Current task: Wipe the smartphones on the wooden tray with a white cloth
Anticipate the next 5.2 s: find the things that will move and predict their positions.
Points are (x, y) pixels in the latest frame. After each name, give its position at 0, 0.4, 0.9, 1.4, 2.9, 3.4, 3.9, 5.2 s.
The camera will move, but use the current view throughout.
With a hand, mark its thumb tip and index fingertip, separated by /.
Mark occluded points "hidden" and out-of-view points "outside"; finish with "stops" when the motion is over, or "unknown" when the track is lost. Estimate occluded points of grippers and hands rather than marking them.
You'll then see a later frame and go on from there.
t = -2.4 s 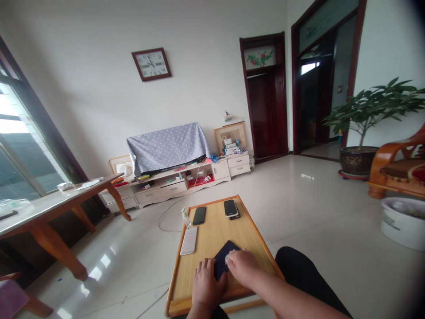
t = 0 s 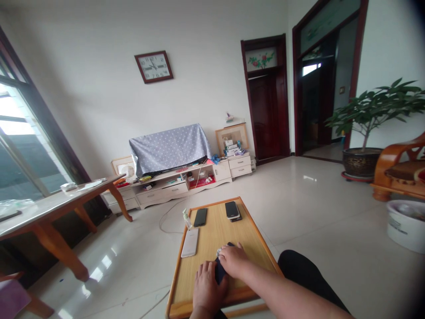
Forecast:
small white cloth: (220, 253) (221, 274) (214, 269) (213, 267) (222, 269) (223, 266) (224, 260) (221, 232)
left hand: (223, 278)/(219, 268) (221, 282)/(217, 274) (219, 286)/(215, 279) (219, 287)/(214, 280) (220, 286)/(215, 274) (221, 284)/(216, 274) (221, 284)/(217, 270) unknown
right hand: (221, 256)/(220, 261) (223, 276)/(221, 280) (218, 276)/(214, 275) (218, 269)/(216, 273) (224, 272)/(226, 277) (225, 268)/(226, 273) (228, 263)/(228, 267) (226, 238)/(220, 238)

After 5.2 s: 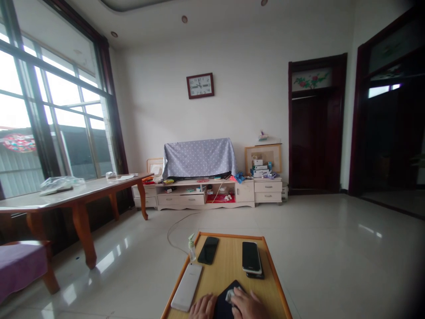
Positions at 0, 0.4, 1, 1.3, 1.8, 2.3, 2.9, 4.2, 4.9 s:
small white cloth: (230, 296) (232, 286) (231, 287) hidden hidden hidden (234, 283) (227, 286) (231, 281)
right hand: (237, 313)/(228, 306) (234, 300)/(228, 285) (231, 300)/(227, 287) (230, 302)/(224, 293) (229, 303)/(223, 293) (223, 316)/(218, 300) (228, 298)/(221, 288) (222, 306)/(215, 292) (230, 291)/(223, 284)

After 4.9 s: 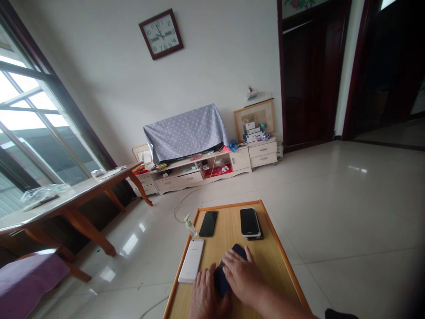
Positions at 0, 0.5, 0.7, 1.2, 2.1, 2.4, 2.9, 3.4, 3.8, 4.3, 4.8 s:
small white cloth: (226, 258) (224, 261) (219, 268) (219, 268) (225, 260) (220, 277) (222, 277) (223, 279) (223, 284) (229, 279) (232, 274)
right hand: (226, 268)/(219, 261) (222, 275)/(215, 268) (220, 280)/(215, 268) (217, 289)/(207, 278) (225, 273)/(219, 267) (221, 286)/(213, 280) (223, 288)/(215, 283) (223, 290)/(219, 284) (223, 297)/(220, 287) (229, 288)/(225, 281) (234, 279)/(230, 276)

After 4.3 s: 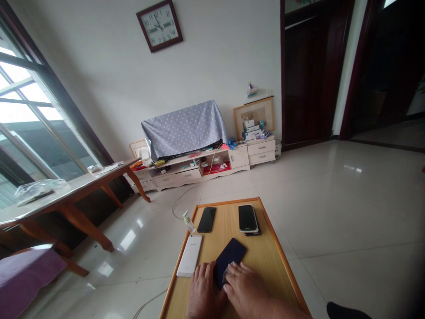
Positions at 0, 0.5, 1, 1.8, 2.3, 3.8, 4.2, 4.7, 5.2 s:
small white cloth: (227, 272) (230, 267) (226, 271) (225, 251) (219, 257) (206, 277) (208, 280) (214, 279) (216, 281)
left hand: (223, 285)/(217, 265) (222, 283)/(216, 264) (222, 285)/(217, 265) (221, 285)/(216, 264) (220, 287)/(218, 263) (215, 302)/(208, 272) (212, 302)/(207, 279) (210, 303)/(207, 282) (211, 304)/(208, 277)
right hand: (227, 281)/(224, 274) (232, 272)/(228, 270) (226, 279)/(222, 276) (226, 260)/(222, 253) (220, 271)/(216, 261) (207, 286)/(204, 281) (210, 286)/(209, 282) (213, 284)/(214, 281) (217, 287)/(216, 281)

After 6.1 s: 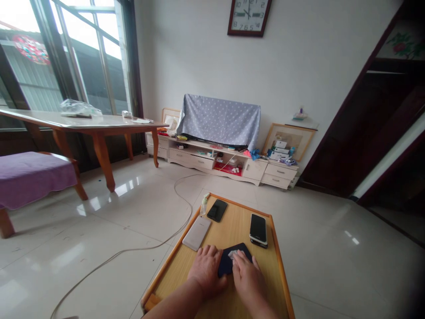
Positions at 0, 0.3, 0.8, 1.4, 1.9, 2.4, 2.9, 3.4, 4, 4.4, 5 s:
small white cloth: (233, 254) (235, 254) (236, 254) (239, 250) (242, 255) (240, 255) (236, 243) (239, 255) (236, 246) (235, 249) (237, 250)
right hand: (237, 263)/(232, 255) (237, 262)/(233, 254) (240, 262)/(235, 254) (242, 259)/(237, 251) (245, 265)/(240, 255) (242, 265)/(238, 254) (239, 250)/(235, 243) (243, 265)/(239, 254) (237, 253)/(232, 247) (236, 254)/(232, 248) (237, 258)/(234, 252)

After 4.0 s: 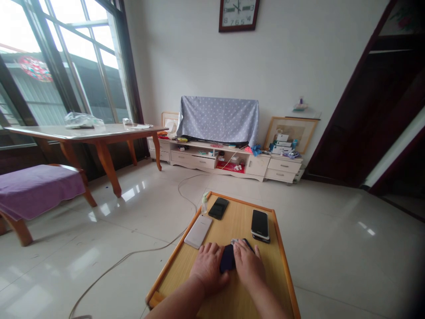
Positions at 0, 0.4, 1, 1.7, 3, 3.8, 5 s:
small white cloth: (234, 243) (233, 245) (236, 246) (227, 255) (231, 257) (225, 260) (228, 255)
right hand: (235, 249)/(232, 244) (235, 250)/(231, 245) (236, 254)/(233, 248) (229, 261)/(226, 256) (232, 263)/(229, 257) (225, 268)/(223, 260) (230, 264)/(227, 256)

